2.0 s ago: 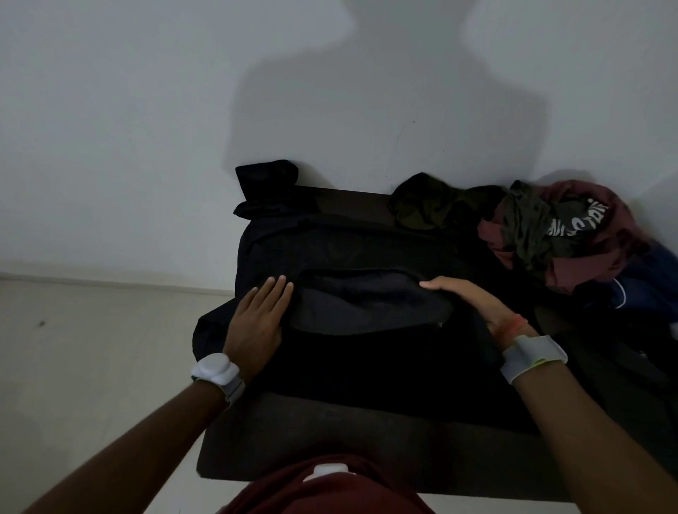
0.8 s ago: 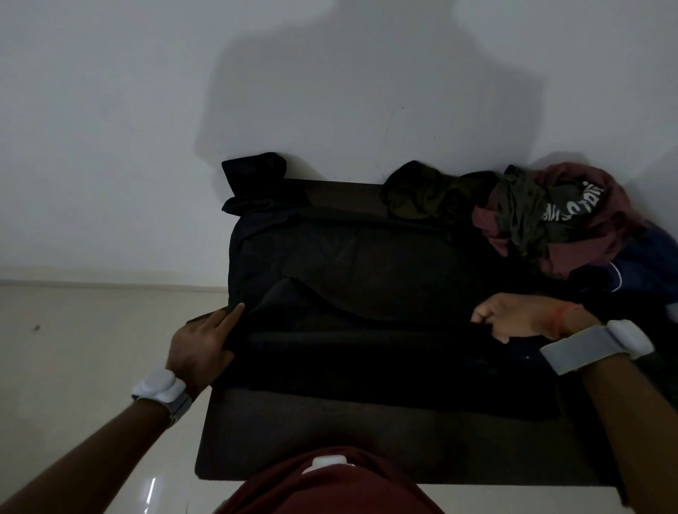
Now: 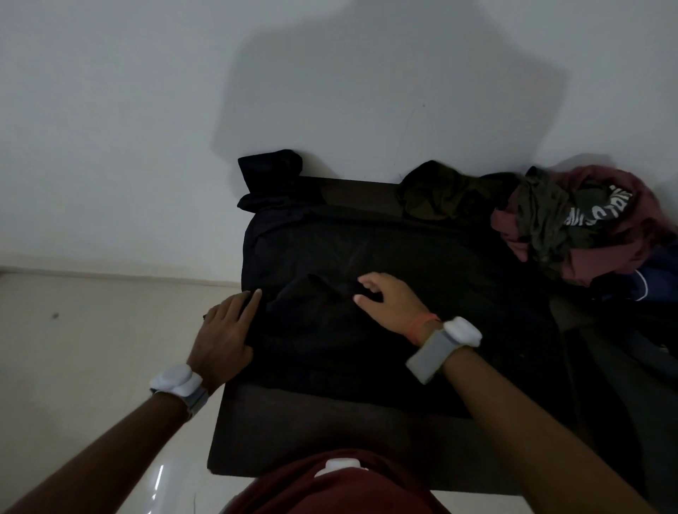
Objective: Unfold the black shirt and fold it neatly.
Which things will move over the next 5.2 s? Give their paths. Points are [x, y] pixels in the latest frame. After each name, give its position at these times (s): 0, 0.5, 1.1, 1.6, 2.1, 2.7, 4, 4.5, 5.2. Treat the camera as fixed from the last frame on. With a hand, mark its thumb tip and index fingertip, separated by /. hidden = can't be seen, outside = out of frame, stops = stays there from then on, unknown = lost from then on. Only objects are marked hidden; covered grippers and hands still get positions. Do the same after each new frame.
left hand: [240, 348]/[253, 295] [222, 352]/[222, 306] [224, 358]/[226, 323] [228, 350]/[245, 307] [229, 348]/[237, 340] [243, 362]/[252, 354] [230, 316]/[217, 339] [274, 340]/[261, 305] [328, 372]/[317, 315]
right hand: [353, 298]/[356, 282] [317, 272]/[321, 282] [314, 275]/[327, 274] [347, 379]/[352, 355] [374, 381]/[369, 366] [377, 392]/[367, 373] [336, 283]/[341, 287] [399, 320]/[409, 301] [516, 360]/[548, 355]

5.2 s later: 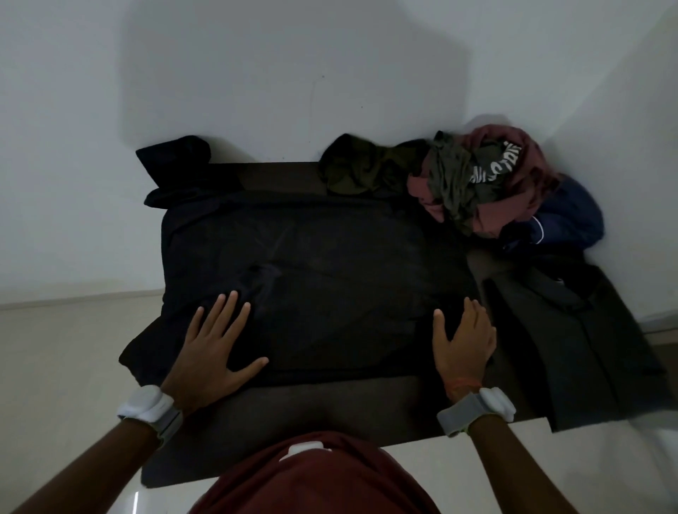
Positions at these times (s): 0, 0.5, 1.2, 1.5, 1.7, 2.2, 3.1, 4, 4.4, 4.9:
black shirt: [312, 288] [318, 289] [318, 288] [318, 289] [319, 288] [317, 288] [305, 298] [319, 294] [320, 295] [330, 292]
left hand: [263, 359]/[245, 305] [220, 365]/[231, 322] [234, 375]/[230, 335] [225, 361]/[218, 328] [226, 348]/[220, 321] [235, 348]/[226, 311] [361, 358]/[371, 328] [395, 320]/[386, 333] [391, 325]/[382, 332] [401, 317]/[394, 331]
right hand: [441, 314]/[468, 304] [437, 316]/[458, 298] [414, 309]/[424, 289] [410, 312]/[420, 292] [407, 307]/[417, 290] [398, 304]/[405, 287] [462, 327]/[483, 323] [401, 346]/[400, 334] [490, 320]/[461, 304] [493, 314]/[456, 300]

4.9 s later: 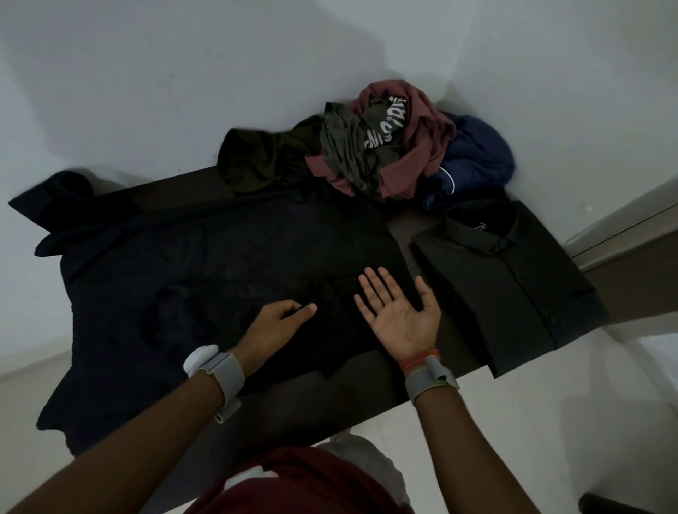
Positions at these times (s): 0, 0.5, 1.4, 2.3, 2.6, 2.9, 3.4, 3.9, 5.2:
black shirt: [235, 299] [235, 298] [242, 295] [239, 306] [237, 313] [240, 315] [238, 316] [234, 324] [229, 323]
left hand: [315, 306]/[314, 321] [349, 293]/[360, 283] [155, 241]/[154, 205] [94, 268]/[85, 256] [95, 306]/[91, 305] [100, 318]/[108, 310] [74, 303]/[71, 299] [89, 353]/[72, 358] [124, 334]/[129, 299]
right hand: [408, 277]/[376, 272] [345, 209]/[336, 205] [320, 210]/[315, 190] [312, 221]/[316, 212] [317, 249]/[317, 236] [300, 251]/[283, 211] [301, 241]/[303, 231] [330, 271]/[313, 254] [363, 251]/[335, 218]

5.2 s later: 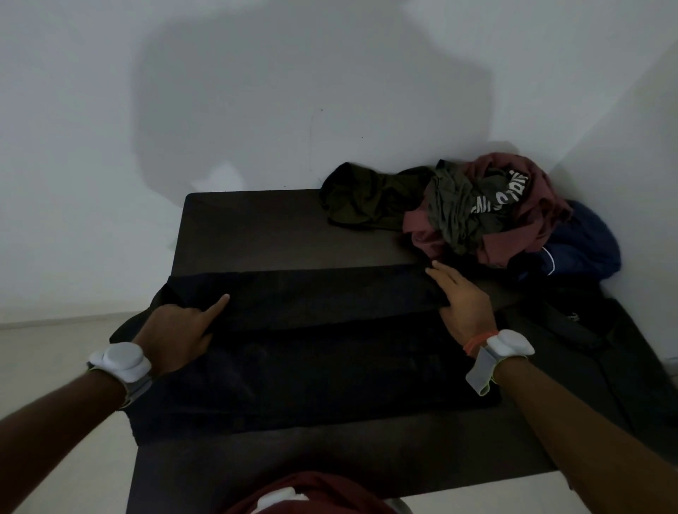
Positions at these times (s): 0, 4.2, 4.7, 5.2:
left hand: [212, 333]/[221, 298] [162, 299]/[146, 276] [200, 309]/[197, 283] [172, 303]/[175, 291]

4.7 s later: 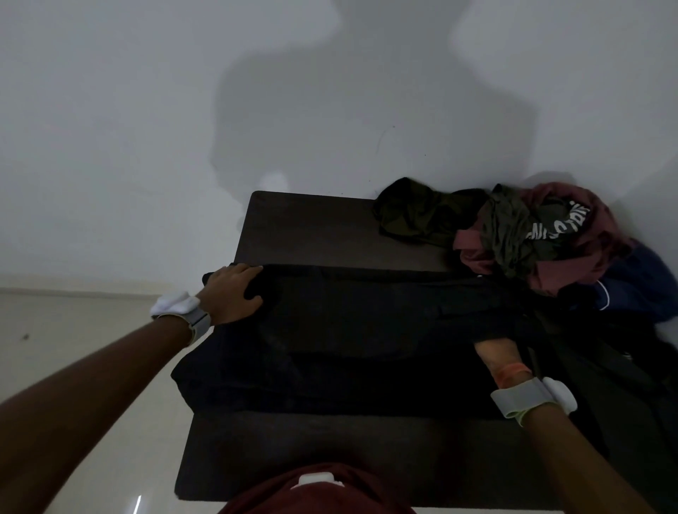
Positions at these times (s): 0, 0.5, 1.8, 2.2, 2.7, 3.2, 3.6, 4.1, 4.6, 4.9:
black shirt: [360, 339] [359, 340] [353, 340] [353, 341] [331, 337] [310, 339] stops
left hand: [260, 296]/[258, 272] [236, 287]/[237, 277] [305, 318]/[299, 288] [307, 318]/[302, 290] [309, 318]/[305, 288] [305, 301]/[300, 305] [326, 300]/[313, 296] [337, 299]/[332, 286] [352, 317]/[349, 302] [357, 343]/[351, 328]

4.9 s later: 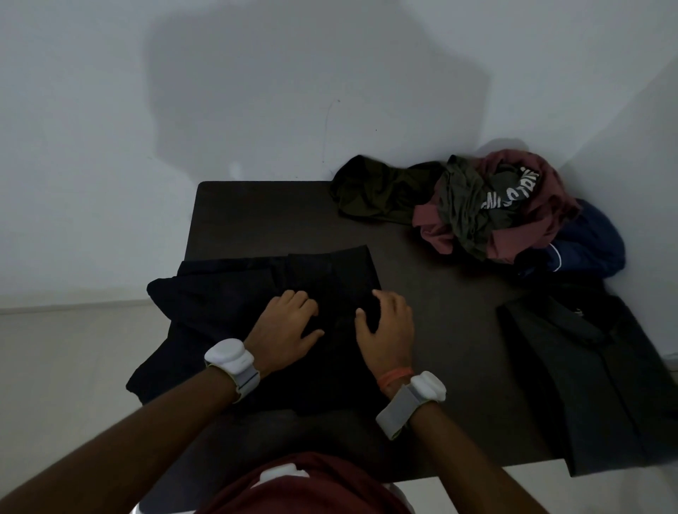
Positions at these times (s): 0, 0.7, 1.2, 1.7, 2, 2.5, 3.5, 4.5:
black shirt: [273, 333] [274, 337] [287, 326] [287, 328] [283, 329] [278, 331] [245, 331] [334, 330]
left hand: [320, 332]/[313, 317] [344, 331]/[347, 303] [335, 306]/[332, 268] [201, 306]/[176, 290] [173, 325]/[195, 353] [166, 314]/[179, 333] [100, 334]/[126, 331] [164, 330]/[190, 319]
right hand: [360, 310]/[374, 294] [371, 312]/[376, 312] [370, 284]/[374, 279] [368, 293]/[374, 289] [367, 297]/[374, 292] [362, 303]/[372, 299] [369, 301]/[381, 292] [453, 302]/[462, 288]

